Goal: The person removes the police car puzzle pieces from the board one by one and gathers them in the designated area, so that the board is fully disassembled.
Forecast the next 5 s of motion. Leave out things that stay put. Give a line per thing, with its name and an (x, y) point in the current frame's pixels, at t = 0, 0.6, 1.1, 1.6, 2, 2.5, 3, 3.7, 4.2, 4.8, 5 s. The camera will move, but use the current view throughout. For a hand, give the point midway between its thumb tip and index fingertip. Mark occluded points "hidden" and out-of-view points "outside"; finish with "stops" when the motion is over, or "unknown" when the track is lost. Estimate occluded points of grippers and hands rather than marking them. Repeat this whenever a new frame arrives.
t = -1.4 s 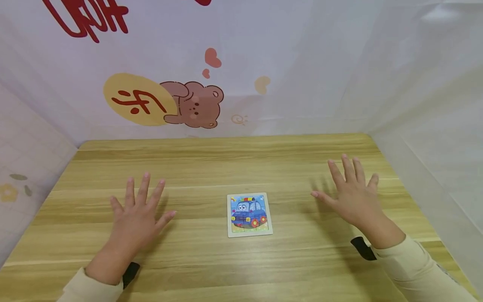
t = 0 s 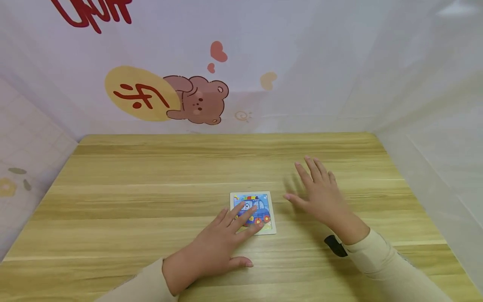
light blue corner puzzle piece with yellow mark: (238, 199) (238, 199) (238, 199) (238, 199) (238, 199) (237, 200) (237, 200) (238, 199) (237, 199) (253, 188) (260, 186)
right hand: (292, 180) (268, 187) (251, 196) (241, 202) (239, 203) (238, 203) (238, 203) (238, 202) (236, 200) (255, 188) (261, 186)

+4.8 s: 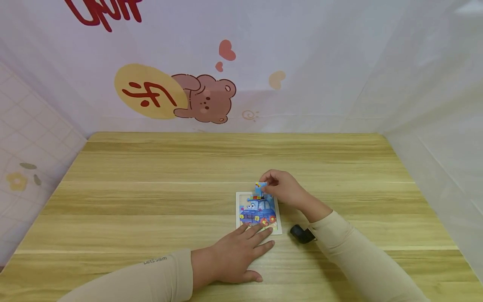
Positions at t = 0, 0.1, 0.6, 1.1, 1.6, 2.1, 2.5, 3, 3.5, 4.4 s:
light blue corner puzzle piece with yellow mark: (259, 188) (267, 186) (283, 188) (290, 192) stops
right hand: (262, 188) (268, 186) (284, 187) (291, 190) (294, 193) (294, 194) (293, 194) (293, 194) (293, 186) (267, 192)

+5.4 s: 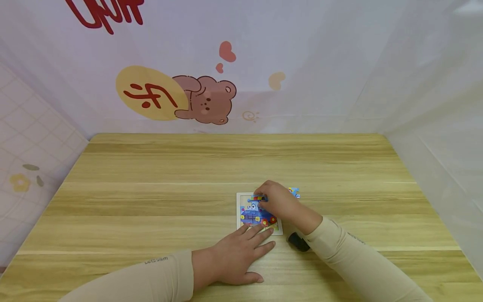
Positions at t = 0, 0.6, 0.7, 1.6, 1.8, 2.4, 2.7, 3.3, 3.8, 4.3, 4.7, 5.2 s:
puzzle piece with police siren lights: (257, 199) (257, 199) (257, 199) (256, 199) (256, 199) (255, 198) (256, 199) (256, 199) (267, 185) (285, 181) (300, 181) (311, 186)
right hand: (257, 203) (253, 206) (252, 206) (251, 206) (251, 206) (252, 203) (252, 203) (252, 203) (265, 187) (283, 184) (298, 183) (309, 187)

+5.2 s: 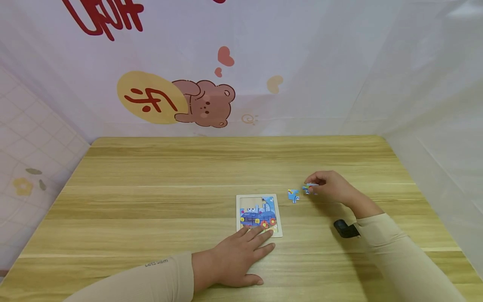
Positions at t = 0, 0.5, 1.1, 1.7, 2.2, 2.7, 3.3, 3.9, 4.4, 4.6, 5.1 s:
right hand: (308, 189) (311, 193) (311, 195) (311, 194) (310, 193) (297, 189) (275, 196) (265, 202) stops

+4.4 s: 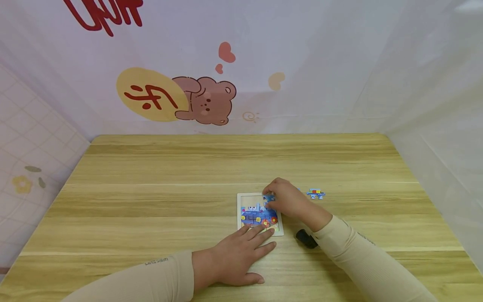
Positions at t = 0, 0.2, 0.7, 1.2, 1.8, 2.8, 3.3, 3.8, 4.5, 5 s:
light blue corner puzzle piece with white mark: (269, 199) (269, 199) (269, 197) (269, 197) (271, 193) (297, 181) (314, 179) (328, 183) (337, 191) (337, 192)
right hand: (266, 202) (265, 203) (266, 202) (265, 202) (268, 196) (294, 184) (312, 181) (325, 184) (335, 191) (335, 191)

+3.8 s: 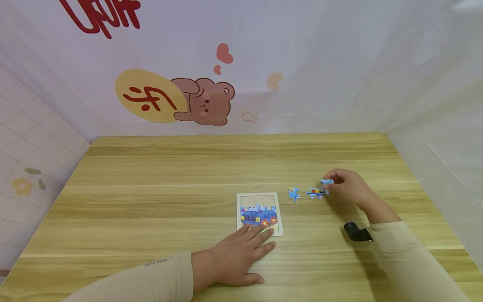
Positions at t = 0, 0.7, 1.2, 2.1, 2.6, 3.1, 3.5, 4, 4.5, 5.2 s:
light blue corner puzzle piece with white mark: (327, 183) (336, 191) stops
right hand: (324, 184) (334, 191) (334, 191) (321, 183) (290, 189) (263, 203) (252, 211) (245, 215) stops

